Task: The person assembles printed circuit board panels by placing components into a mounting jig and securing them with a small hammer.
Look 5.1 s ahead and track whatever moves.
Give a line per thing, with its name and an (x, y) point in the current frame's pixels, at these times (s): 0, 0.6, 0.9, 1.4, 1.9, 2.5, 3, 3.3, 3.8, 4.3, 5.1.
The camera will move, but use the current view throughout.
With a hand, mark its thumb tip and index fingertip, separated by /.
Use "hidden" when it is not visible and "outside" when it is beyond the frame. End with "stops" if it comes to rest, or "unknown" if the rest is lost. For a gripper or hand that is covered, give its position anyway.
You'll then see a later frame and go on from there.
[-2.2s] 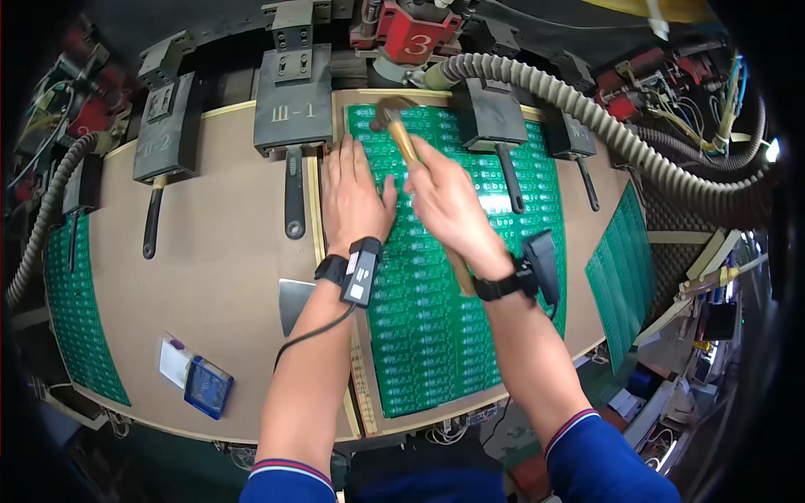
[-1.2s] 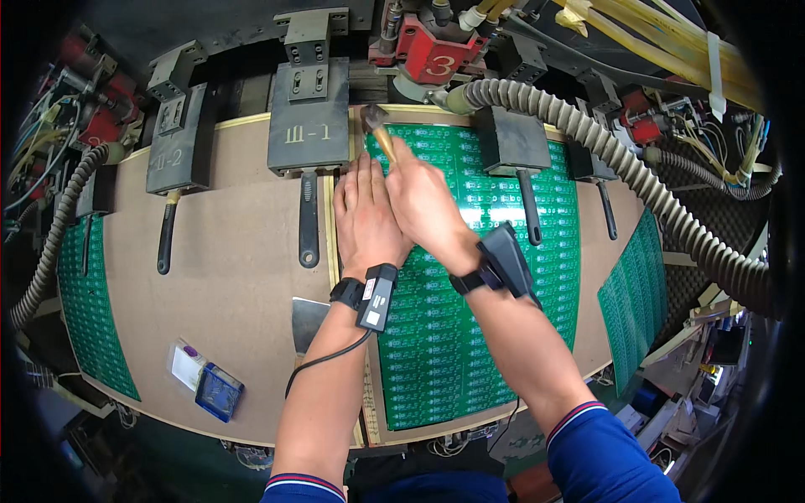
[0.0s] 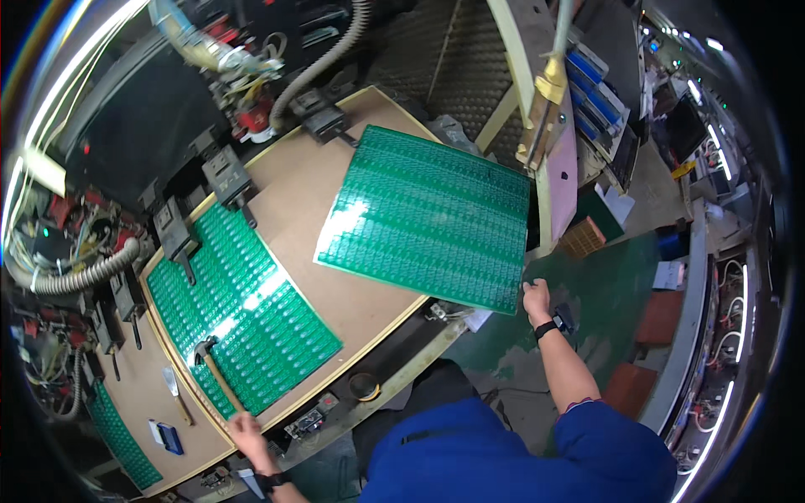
green circuit board panel: (430, 216) (438, 237) (440, 270) (467, 297) (418, 246) (438, 251) (384, 212) (386, 214) (384, 213) (384, 208) (375, 197)
left hand: (246, 412)/(244, 412) (396, 404)/(392, 400) (416, 404)/(412, 398) (439, 389)/(445, 372) (254, 381)/(266, 357) (408, 358)/(408, 353) (357, 295)/(345, 295) (363, 304)/(342, 288) (363, 307)/(340, 292) (357, 317)/(341, 302) (261, 407)/(263, 418)
right hand: (524, 282)/(527, 279) (485, 311)/(478, 317) (476, 341)/(471, 351) (538, 414)/(519, 390) (544, 304)/(544, 279) (529, 256)/(532, 268) (465, 187)/(463, 177) (467, 189)/(468, 180) (469, 192)/(470, 183) (490, 210)/(484, 197) (429, 234)/(428, 227)

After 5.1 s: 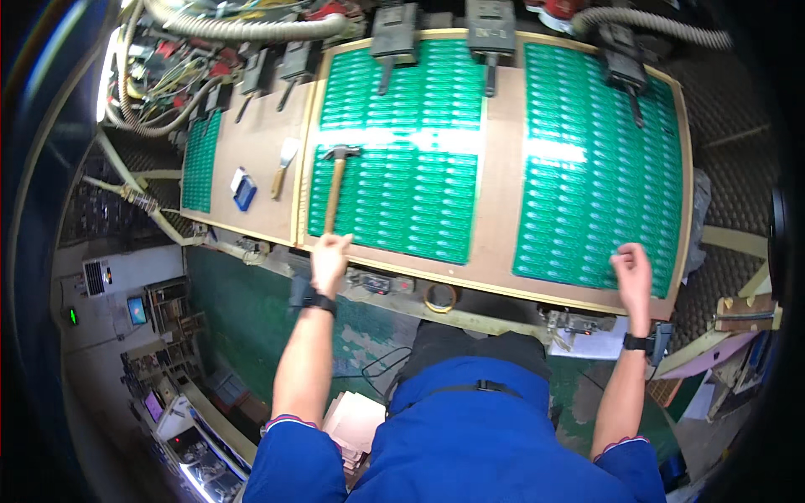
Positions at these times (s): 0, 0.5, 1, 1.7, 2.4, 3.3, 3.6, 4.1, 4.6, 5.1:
claw hammer with wooden handle: (333, 199) (343, 197) (366, 194) (602, 359) (615, 362) (628, 374) (660, 338) (669, 307) stops
small blue plastic pin box with clear lid: (243, 189) (250, 185) (262, 209) (444, 200) stops
left hand: (350, 237)/(342, 246) (254, 209)/(237, 187) (271, 236)/(258, 208) (439, 228)/(435, 192) (436, 211)/(438, 207) (639, 283)/(641, 281) (646, 280)/(651, 280) (647, 285)/(650, 285) stops
right hand: (615, 259)/(620, 253) (351, 230)/(356, 197) (372, 207)/(381, 187) (593, 349)/(599, 344) (606, 354)/(610, 350) (618, 367)/(621, 366) (649, 328)/(655, 332) (656, 297)/(667, 301) stops

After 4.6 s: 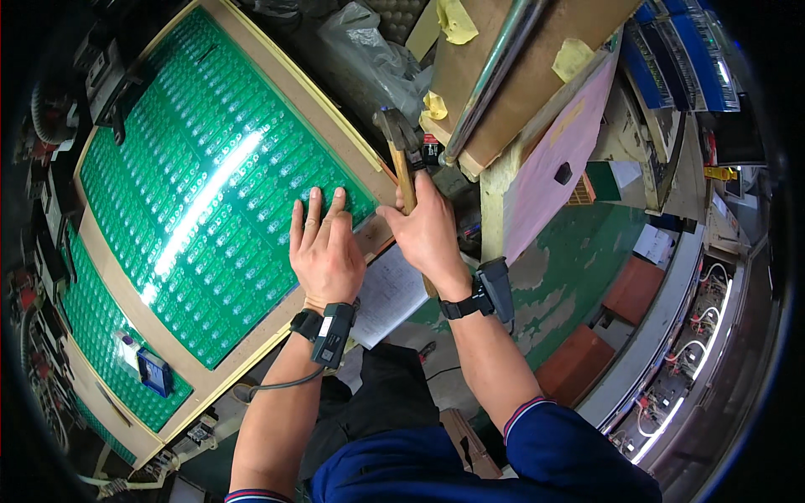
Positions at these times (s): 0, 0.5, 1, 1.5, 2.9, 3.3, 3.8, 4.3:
claw hammer with wooden handle: (409, 197) (407, 197) (406, 198) (423, 225) (421, 267) (414, 270) (419, 257) (412, 257)
left hand: (339, 223)/(345, 216) (341, 221)/(344, 220) (340, 218)/(344, 218) (357, 202)/(356, 197) (370, 202)/(369, 198) (353, 220)/(350, 193) (355, 222)/(352, 190) (354, 216)/(353, 185)
right hand: (383, 209)/(405, 193) (382, 209)/(404, 192) (382, 207)/(405, 190) (399, 233)/(418, 225) (417, 271)/(421, 232) (417, 270)/(425, 229) (410, 262)/(415, 222) (410, 262)/(414, 227)

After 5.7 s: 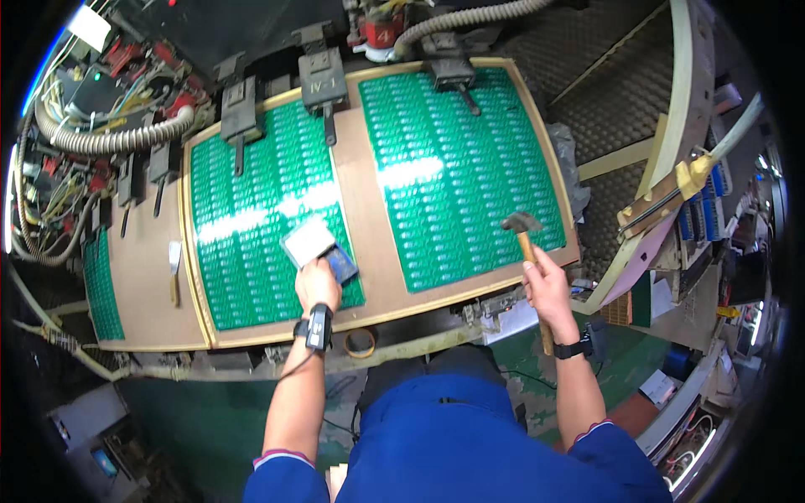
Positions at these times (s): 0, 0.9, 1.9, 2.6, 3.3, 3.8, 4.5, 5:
claw hammer with wooden handle: (533, 274) (464, 200) (464, 200) (464, 200) (464, 200) (464, 200) (422, 120) (386, 107)
left hand: (326, 277)/(327, 273) (433, 189)/(426, 186) (311, 157)/(312, 156) (389, 138)/(370, 118) (386, 138)/(370, 118) (388, 136)/(372, 117) (381, 111)/(355, 90) (385, 117)/(361, 96)
right hand: (526, 264)/(526, 247) (441, 192)/(437, 190) (506, 152)/(506, 146) (365, 86)/(365, 90) (366, 95)/(364, 94) (384, 101)/(385, 91) (422, 126)/(415, 123) (385, 101)/(383, 97)

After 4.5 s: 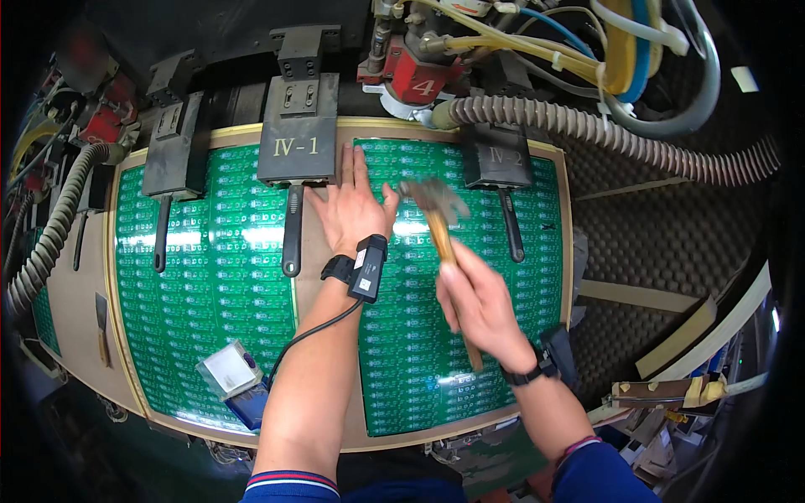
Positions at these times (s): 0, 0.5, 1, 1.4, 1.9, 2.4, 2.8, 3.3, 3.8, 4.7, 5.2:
claw hammer with wooden handle: (449, 264) (396, 207) (396, 206) (392, 204) (395, 199) (392, 195) (390, 197) (386, 193) (471, 421) (466, 470) outside
small blue plastic pin box with clear lid: (239, 382) (239, 382) (239, 382) (239, 382) (239, 382) (239, 382) (239, 382) (239, 382) (242, 377) (225, 350) (261, 388)
left hand: (382, 188)/(353, 147) (385, 195)/(359, 153) (387, 222)/(366, 181) (382, 223)/(366, 185) (379, 221)/(366, 186) (376, 224)/(365, 189) (377, 221)/(366, 185) (374, 218)/(363, 184) (248, 382)/(247, 380) (202, 361)/(189, 340) (268, 407)/(245, 378)
right hand: (445, 271)/(433, 251) (395, 196)/(393, 179) (397, 193)/(394, 173) (391, 189)/(386, 171) (397, 186)/(393, 174) (385, 188)/(386, 172) (385, 189)/(385, 175) (385, 195)/(384, 186) (472, 422)/(460, 399) (455, 482)/(454, 460) outside

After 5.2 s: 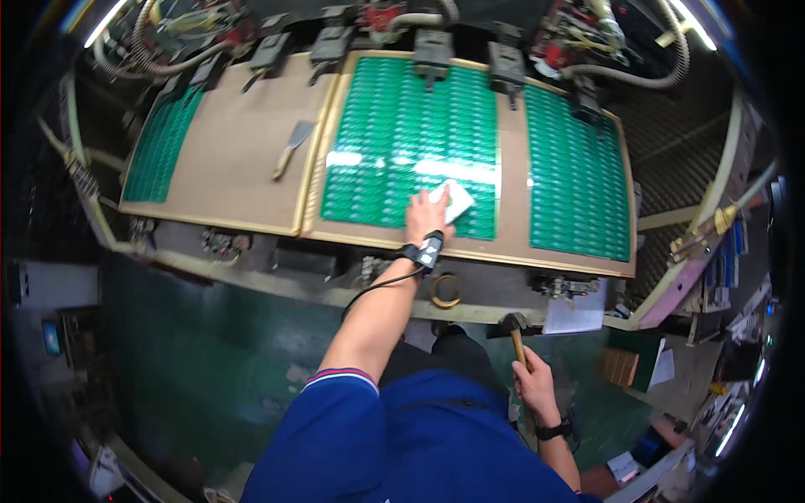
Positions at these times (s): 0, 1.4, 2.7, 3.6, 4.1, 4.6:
claw hammer with wooden handle: (525, 371) hidden (345, 291) hidden hidden hidden
small blue plastic pin box with clear lid: (452, 201) (191, 256) hidden hidden hidden hidden
stack of green circuit board panels: hidden hidden (550, 337) (550, 337) (550, 337) (540, 379)
left hand: (445, 227)/(445, 187) (204, 269)/(187, 251) (253, 320)/(248, 323) (487, 333)/(483, 325) (525, 349)/(521, 343) (509, 384)/(510, 386)
right hand: (513, 365)/(513, 349) (303, 174)/(329, 169) (401, 391)/(403, 388) (529, 432)/(526, 432) (594, 328)/(591, 333) (575, 370)/(575, 374)

